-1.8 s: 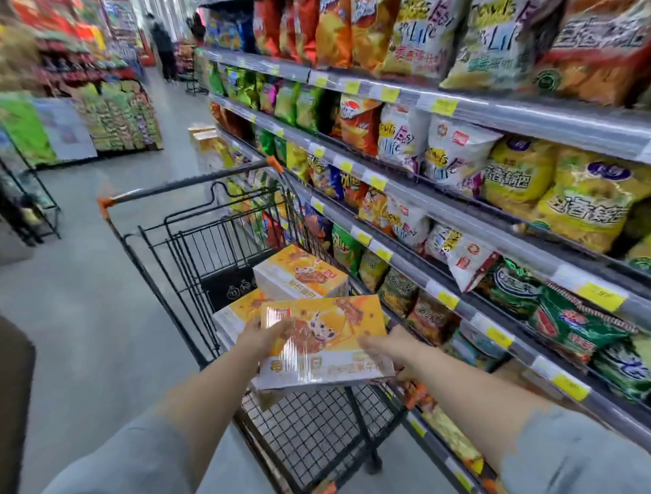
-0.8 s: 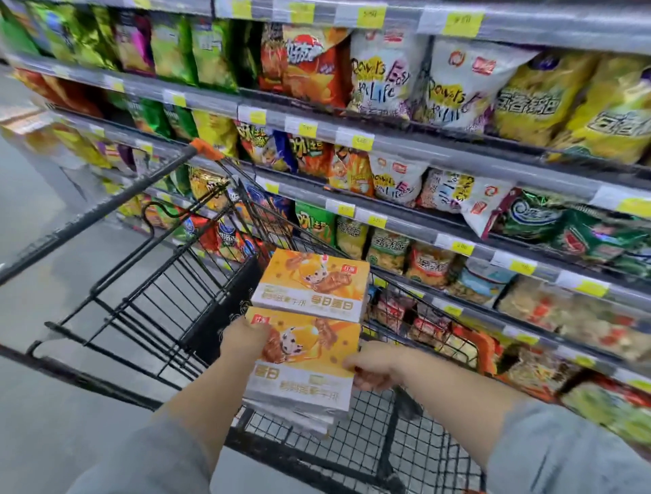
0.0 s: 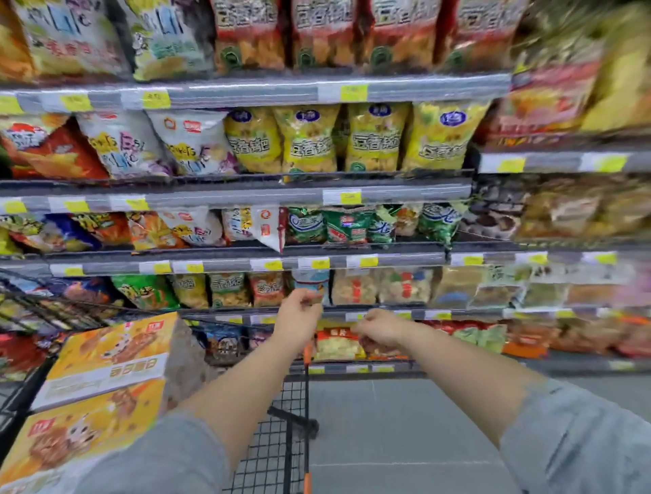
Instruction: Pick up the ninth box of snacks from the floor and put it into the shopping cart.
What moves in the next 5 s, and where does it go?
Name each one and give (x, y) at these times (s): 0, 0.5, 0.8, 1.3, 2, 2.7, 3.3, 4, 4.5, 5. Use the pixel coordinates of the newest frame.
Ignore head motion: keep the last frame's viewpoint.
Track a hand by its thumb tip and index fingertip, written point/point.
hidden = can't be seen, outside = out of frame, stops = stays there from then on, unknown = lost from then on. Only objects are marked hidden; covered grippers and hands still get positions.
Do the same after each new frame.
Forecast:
left hand: (314, 303)/(316, 293) (494, 313)/(493, 305) (549, 300)/(549, 296) outside outside outside outside outside outside outside
right hand: (351, 327)/(358, 337) (527, 340)/(537, 348) (582, 338)/(593, 347) outside outside outside outside outside outside outside

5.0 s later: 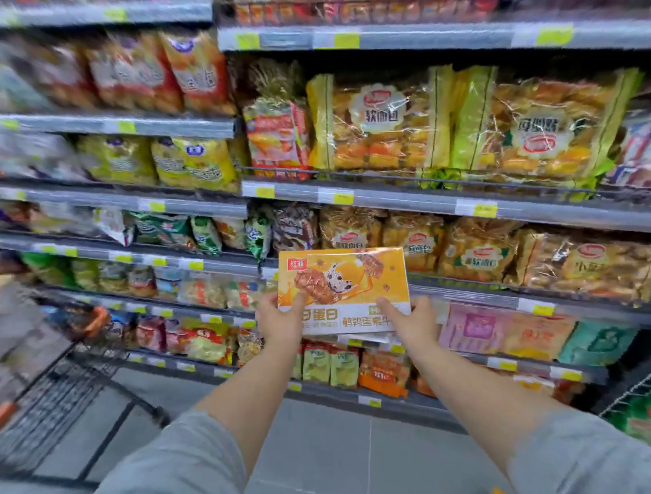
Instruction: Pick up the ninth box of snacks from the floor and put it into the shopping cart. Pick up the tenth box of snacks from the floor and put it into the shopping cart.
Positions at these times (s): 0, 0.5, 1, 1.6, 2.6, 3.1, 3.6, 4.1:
yellow and white snack box: (344, 291) (111, 294) outside outside outside outside outside outside
black wire shopping cart with orange corners: (46, 387) (46, 387) (46, 387) (46, 387) (46, 387) (46, 387) (46, 387) outside
left hand: (302, 288)/(280, 293) (52, 304)/(31, 311) outside outside outside outside outside outside
right hand: (378, 297)/(396, 306) (146, 294)/(177, 302) outside/(56, 295) outside outside outside outside outside

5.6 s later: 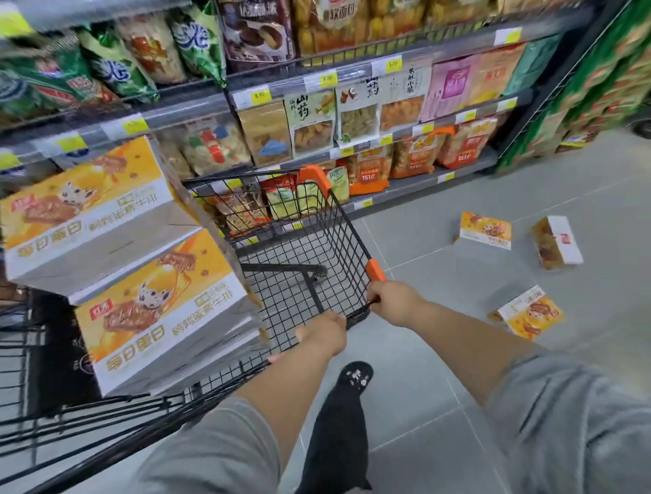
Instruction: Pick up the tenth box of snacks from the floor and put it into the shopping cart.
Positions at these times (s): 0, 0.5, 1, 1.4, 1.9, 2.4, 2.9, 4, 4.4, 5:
yellow and white snack box: (163, 311) (229, 277) (277, 251) (316, 238) stops
yellow and white snack box: (90, 212) (160, 193) (203, 164) (250, 163) stops
yellow and white snack box: (528, 314) (528, 314) (528, 314) (528, 314) (528, 314) (528, 314) (529, 315) (636, 169) outside (611, 49)
black wire shopping cart with orange corners: (183, 316) (250, 264) (336, 237) (400, 239) stops
left hand: (332, 323)/(336, 314) (395, 283)/(390, 287) (469, 280)/(449, 247) (511, 285)/(476, 249) (581, 230)/(560, 208) (582, 294)/(557, 298) (523, 316)/(516, 324) (625, 159)/(576, 173) outside/(555, 103) (569, 82)/(509, 108)
right hand: (373, 303)/(368, 299) (423, 269)/(421, 265) (496, 251)/(471, 236) (558, 263)/(538, 246) (586, 252)/(572, 242) (593, 292)/(585, 289) (540, 309)/(550, 302) outside outside outside

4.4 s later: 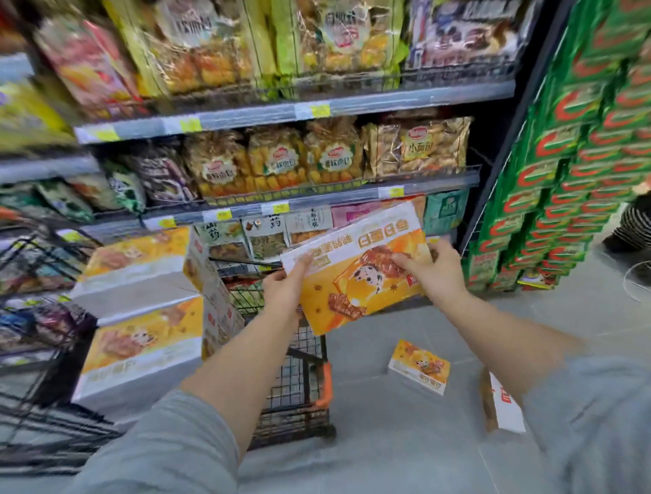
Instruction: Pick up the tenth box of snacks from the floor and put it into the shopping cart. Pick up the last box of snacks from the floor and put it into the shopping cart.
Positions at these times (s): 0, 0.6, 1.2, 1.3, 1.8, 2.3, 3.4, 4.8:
yellow and white snack box: (358, 268) (248, 243) (165, 195) (156, 206) (113, 333) (119, 327) stops
left hand: (312, 247)/(286, 266) (194, 264)/(190, 273) (152, 235)/(164, 248) (126, 238)/(131, 264) outside/(59, 336) (30, 330)/(41, 358) (262, 281)/(265, 274) (390, 352)/(385, 350)
right hand: (391, 254)/(417, 254) (270, 188)/(305, 188) (194, 216)/(199, 218) (189, 222)/(195, 214) (136, 302)/(141, 305) (139, 296)/(153, 286) (327, 276)/(331, 276) (417, 352)/(429, 353)

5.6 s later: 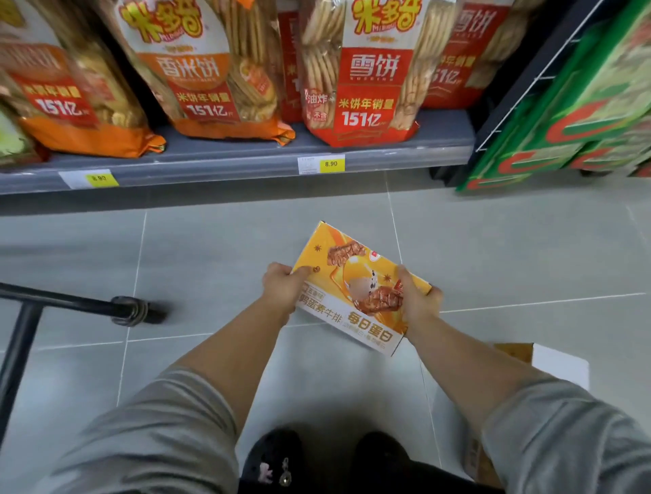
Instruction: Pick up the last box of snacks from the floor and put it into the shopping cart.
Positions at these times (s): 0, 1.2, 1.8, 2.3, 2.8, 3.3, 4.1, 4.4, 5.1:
yellow and white snack box: (534, 392) (534, 392) (534, 392) (534, 392) (534, 392) (534, 392) (534, 392) (534, 392) (496, 385)

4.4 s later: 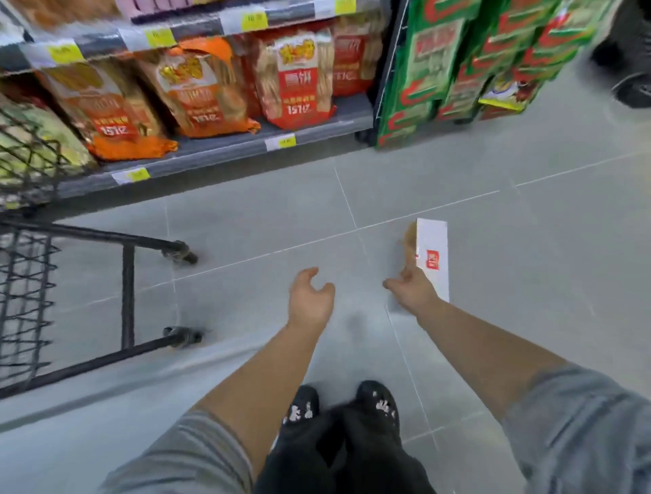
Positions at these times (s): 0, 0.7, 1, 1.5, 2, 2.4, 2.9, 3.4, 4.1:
yellow and white snack box: (428, 261) (423, 264) (406, 264) (366, 265) (301, 136) hidden hidden hidden hidden
left hand: (326, 285)/(315, 270) (426, 309)/(400, 282) (394, 301)/(372, 272) (337, 246)/(319, 234) (195, 107)/(209, 145) unknown
right hand: (381, 284)/(395, 275) (438, 291)/(419, 295) (419, 291)/(406, 295) (411, 249)/(406, 263) (365, 114)/(364, 153) outside unknown

